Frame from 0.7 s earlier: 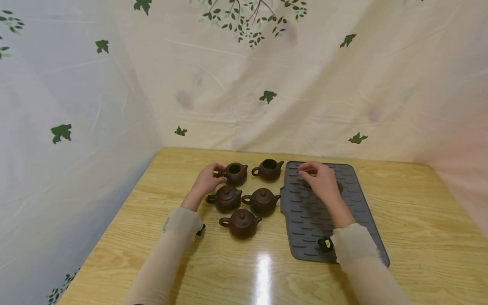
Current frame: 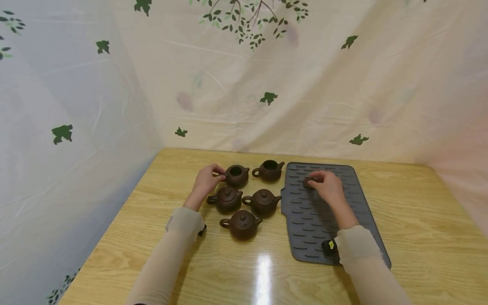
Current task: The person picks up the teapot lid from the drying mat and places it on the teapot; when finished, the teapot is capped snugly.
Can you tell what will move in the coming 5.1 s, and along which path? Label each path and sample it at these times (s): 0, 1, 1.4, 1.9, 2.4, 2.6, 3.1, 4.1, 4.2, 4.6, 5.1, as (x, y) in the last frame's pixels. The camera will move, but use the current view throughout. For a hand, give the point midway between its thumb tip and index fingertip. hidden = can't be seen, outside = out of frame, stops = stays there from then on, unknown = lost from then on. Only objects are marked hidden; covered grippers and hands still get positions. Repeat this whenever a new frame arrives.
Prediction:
round brown clay teapot lid: (309, 182) (299, 178) (288, 174) (272, 172) (253, 170) (248, 171) (239, 173) stops
right hand: (310, 178) (301, 176) (290, 172) (274, 169) (255, 167) (250, 168) (242, 170) (237, 169) (237, 169) (239, 168) (254, 161)

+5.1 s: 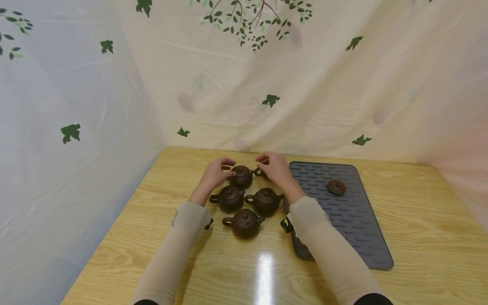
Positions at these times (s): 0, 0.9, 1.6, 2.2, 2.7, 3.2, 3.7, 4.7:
round brown clay teapot lid: (336, 186) (336, 186) (336, 186) (336, 185) (334, 185) (329, 182) (309, 174) (272, 161)
left hand: (236, 168) (254, 161) (259, 169) stops
right hand: (257, 162) (297, 158) (330, 169) (336, 181) (338, 182) (332, 179) (313, 170) (274, 158)

